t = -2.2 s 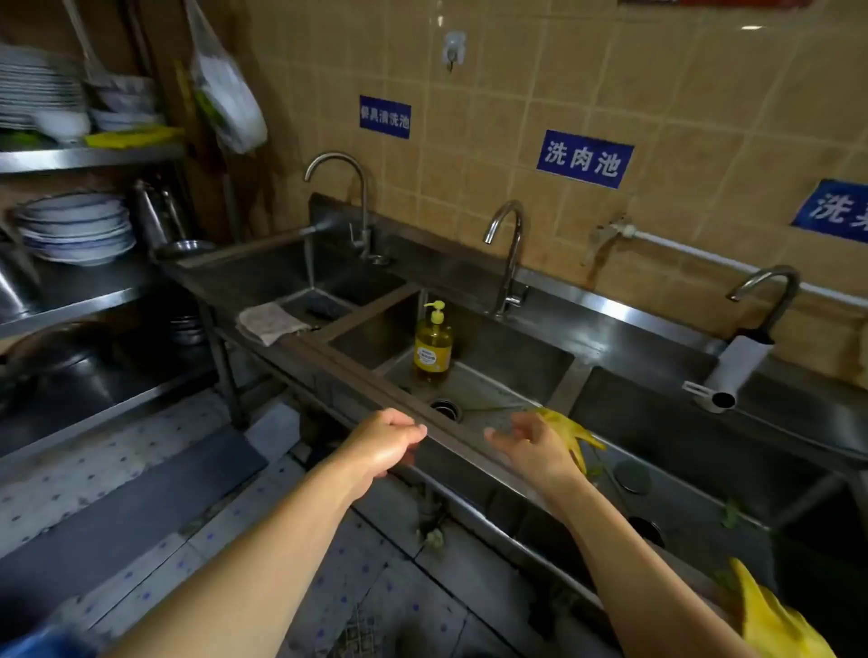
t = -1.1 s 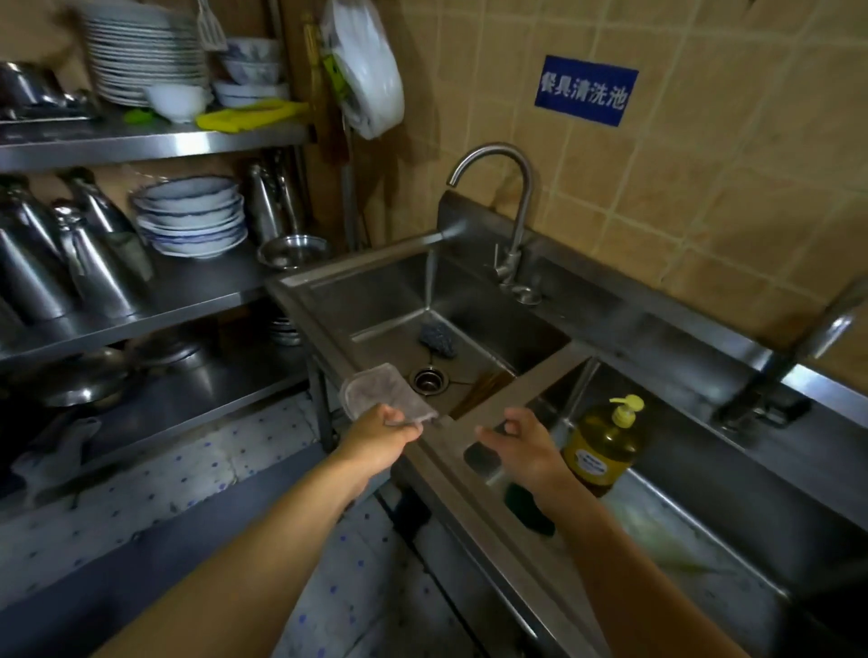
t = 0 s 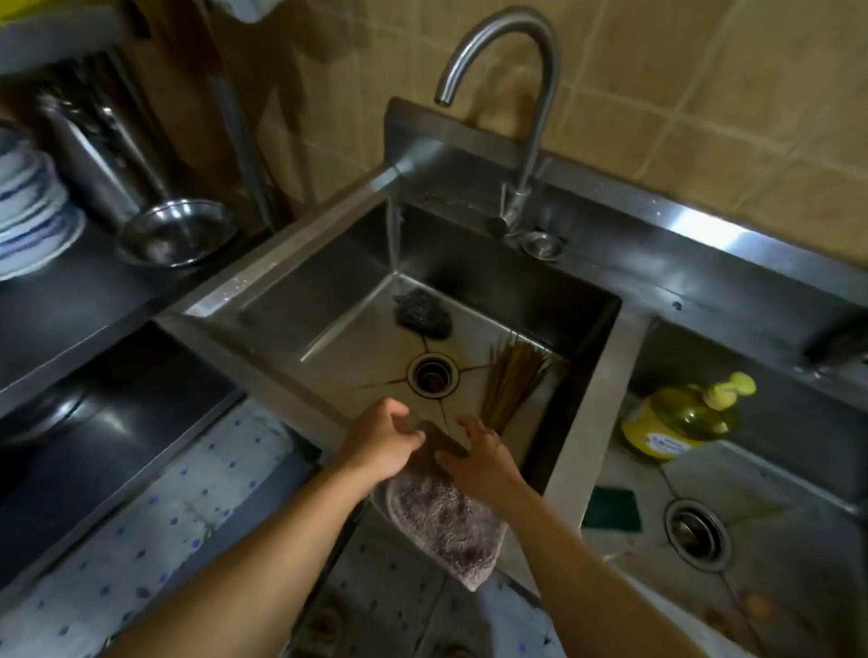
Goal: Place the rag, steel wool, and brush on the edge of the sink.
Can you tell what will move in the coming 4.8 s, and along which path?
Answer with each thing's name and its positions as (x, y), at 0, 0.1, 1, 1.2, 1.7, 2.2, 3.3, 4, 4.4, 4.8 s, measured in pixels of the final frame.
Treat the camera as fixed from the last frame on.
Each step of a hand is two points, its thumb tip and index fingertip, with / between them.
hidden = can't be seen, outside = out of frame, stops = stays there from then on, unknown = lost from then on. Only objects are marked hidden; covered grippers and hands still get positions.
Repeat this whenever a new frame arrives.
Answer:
gray-brown rag: (442, 509) (442, 509) (440, 447) (417, 391) (354, 313) (296, 280) (434, 321) (460, 338) (462, 335) (485, 300)
steel wool scrubber: (423, 313) (423, 313) (423, 313) (423, 313) (423, 313) (423, 313) (423, 313) (427, 314) (433, 306) (473, 274)
left hand: (422, 428)/(407, 407) (424, 429)/(412, 407) (426, 403)/(439, 361) (410, 363)/(436, 334) (358, 315)/(359, 300) (306, 273)/(310, 259) (415, 309)/(421, 293) (427, 325)/(444, 304) (433, 313)/(445, 298) (467, 282)/(489, 258)
right hand: (434, 450)/(457, 412) (434, 446)/(461, 412) (499, 457)/(492, 429) (421, 400)/(443, 354) (367, 312)/(386, 302) (311, 287)/(322, 271) (448, 318)/(455, 316) (469, 339)/(476, 337) (473, 336)/(481, 333) (497, 300)/(509, 299)

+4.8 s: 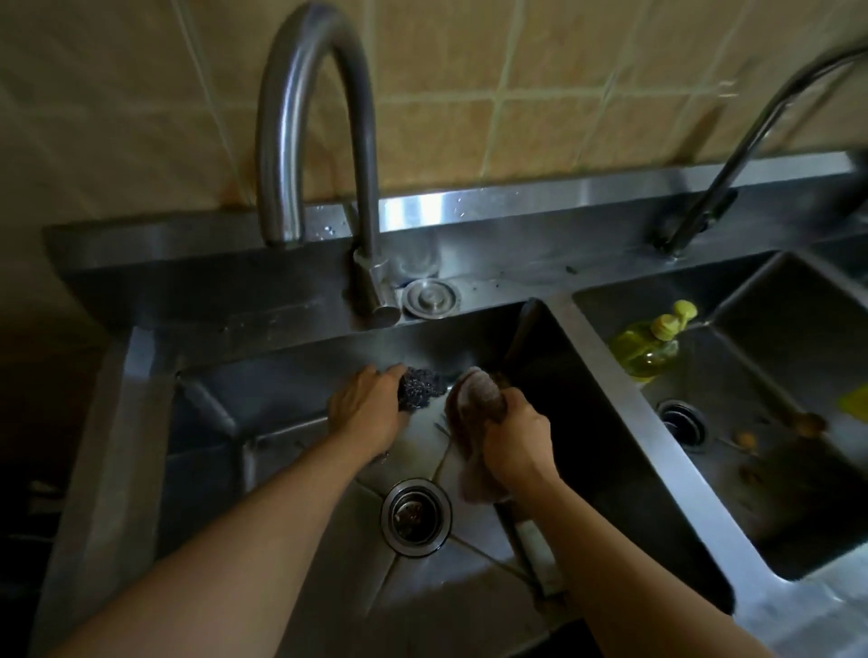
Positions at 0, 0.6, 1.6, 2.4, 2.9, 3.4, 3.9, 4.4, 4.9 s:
gray-brown rag: (475, 422) (596, 336) (578, 374) (560, 447) (565, 440) (482, 427) (388, 405) (358, 400) (343, 399)
steel wool scrubber: (400, 388) (543, 271) (557, 281) stops
bamboo pot brush: (525, 522) (525, 522) (525, 522) (515, 480) (488, 494) (378, 484) (250, 422) (185, 383) (184, 364)
left hand: (411, 408)/(405, 358) (552, 284)/(546, 256) (496, 370)/(486, 338) (521, 476)/(486, 470) (521, 502)/(448, 486) (423, 492)/(374, 477) (243, 492)/(218, 444) (152, 407)/(160, 364) (156, 386)/(159, 343)
right hand: (491, 410)/(490, 395) (620, 329)/(625, 318) (600, 364)/(604, 351) (579, 438)/(581, 423) (581, 435)/(585, 422) (505, 422)/(509, 402) (405, 386)/(419, 367) (372, 386)/(383, 372) (358, 382)/(365, 374)

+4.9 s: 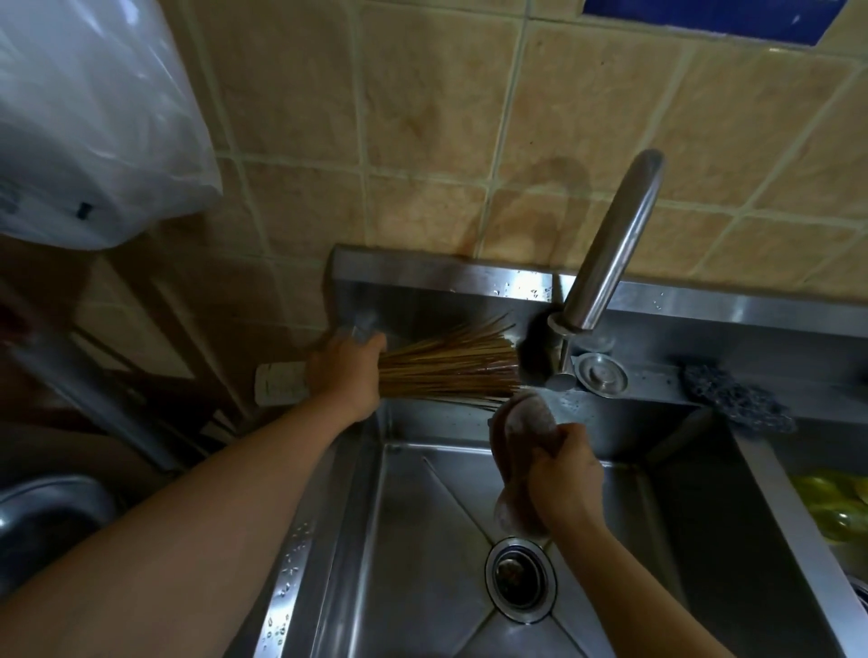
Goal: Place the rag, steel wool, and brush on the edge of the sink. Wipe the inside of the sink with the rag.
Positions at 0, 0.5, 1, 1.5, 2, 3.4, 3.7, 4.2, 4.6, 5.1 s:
gray-brown rag: (521, 452) (525, 446) (522, 447) (517, 450) (543, 479) (542, 512) (500, 518) (532, 506) (614, 493) (611, 493)
bamboo pot brush: (391, 373) (392, 353) (409, 347) (408, 347) (409, 346) (409, 333) stops
left hand: (372, 386)/(383, 353) (376, 360)/(385, 328) (384, 350)/(398, 322) (389, 358)/(405, 313) (396, 395)/(407, 335) (460, 564)/(464, 511) (450, 567)/(451, 511) (466, 542)/(469, 492) (494, 517)/(494, 469) (507, 505)/(503, 461)
right hand: (540, 442)/(545, 436) (541, 431)/(544, 420) (541, 440)/(541, 426) (537, 442)/(538, 427) (567, 467)/(568, 452) (529, 540)/(532, 488) (498, 540)/(483, 502) (521, 529)/(520, 490) (591, 501)/(619, 475) (588, 504)/(609, 471)

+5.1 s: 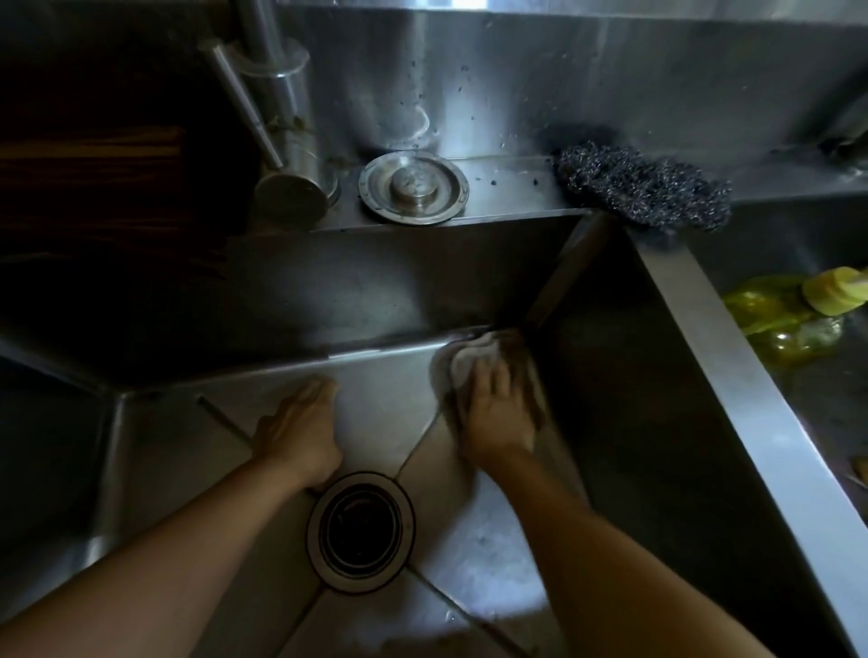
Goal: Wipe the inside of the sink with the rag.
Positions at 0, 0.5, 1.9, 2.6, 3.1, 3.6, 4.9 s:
gray-brown rag: (488, 376) (381, 381) (175, 428) (207, 520) (153, 424) (229, 459) (381, 472)
left hand: (337, 433)/(330, 371) (288, 452)/(287, 396) (98, 526)/(95, 474) (83, 565)/(100, 510) (114, 563)/(102, 498) (121, 589)/(117, 536) (304, 561)/(311, 504)
right hand: (459, 399)/(484, 348) (348, 414)/(356, 357) (180, 437)/(177, 419) (208, 515)/(201, 508) (143, 466)/(116, 427) (237, 489)/(200, 445) (386, 522)/(377, 446)

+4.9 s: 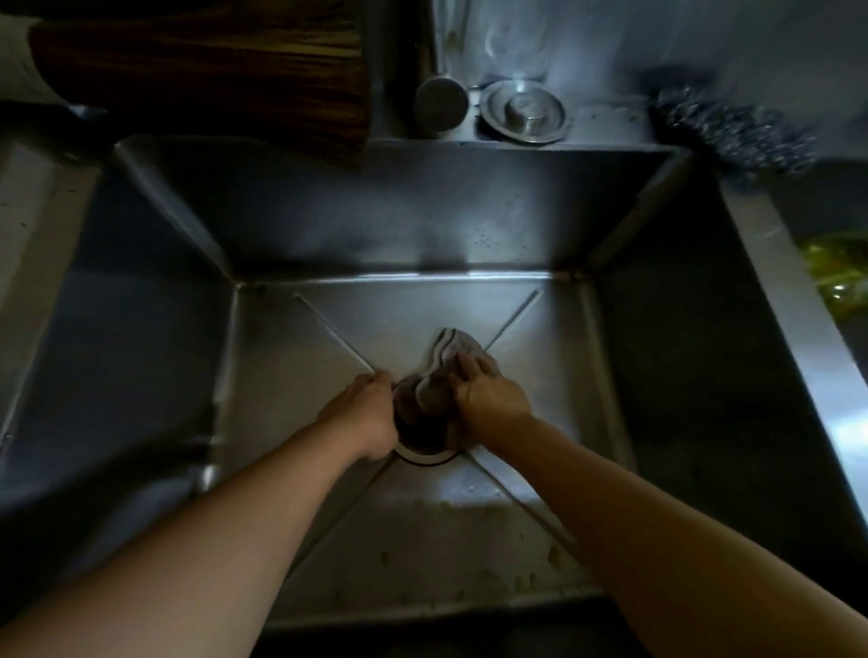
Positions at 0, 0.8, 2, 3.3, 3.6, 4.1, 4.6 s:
gray-brown rag: (448, 376) (550, 338) (520, 461) (411, 484) (364, 429) (324, 421) (268, 398)
left hand: (389, 426)/(392, 388) (490, 392)/(501, 336) (467, 456)/(484, 394) (329, 493)/(335, 422) (292, 482)/(298, 415) (214, 509)/(228, 451) (204, 532)/(200, 462)
right hand: (450, 416)/(445, 355) (565, 331)/(570, 310) (497, 473)/(511, 414) (409, 503)/(411, 472) (368, 452)/(348, 387) (329, 442)/(304, 379) (277, 412)/(242, 351)

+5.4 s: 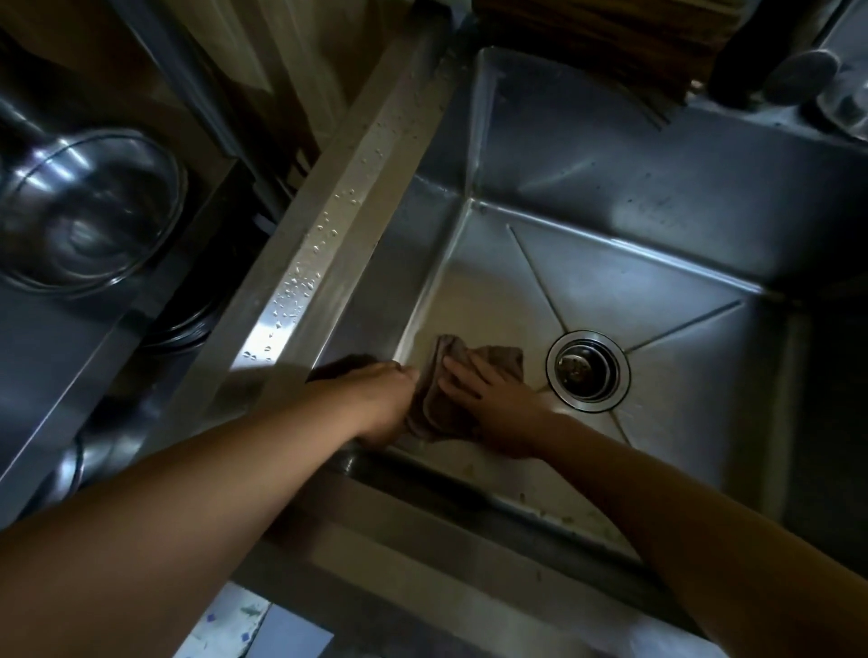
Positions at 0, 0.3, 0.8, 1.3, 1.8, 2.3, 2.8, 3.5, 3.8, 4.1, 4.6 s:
gray-brown rag: (458, 385) (465, 368) (448, 373) (434, 413) (431, 416) (450, 430) (474, 423) (507, 417) (536, 439) (546, 455) (615, 499)
left hand: (394, 416)/(415, 374) (406, 390)/(421, 351) (395, 407)/(412, 364) (389, 425)/(410, 379) (401, 437)/(410, 391) (397, 440)/(415, 387) (402, 434)/(419, 393) (449, 416)/(469, 379) (486, 420)/(499, 386) (496, 428)/(515, 398) (521, 442)/(556, 413)
right hand: (466, 419)/(438, 372) (465, 387)/(446, 331) (447, 395)/(419, 355) (454, 435)/(411, 410) (443, 450)/(431, 450) (485, 468)/(446, 452) (479, 448)/(444, 420) (512, 450)/(474, 408) (564, 470)/(511, 426) (571, 489)/(518, 452) (662, 544)/(592, 520)

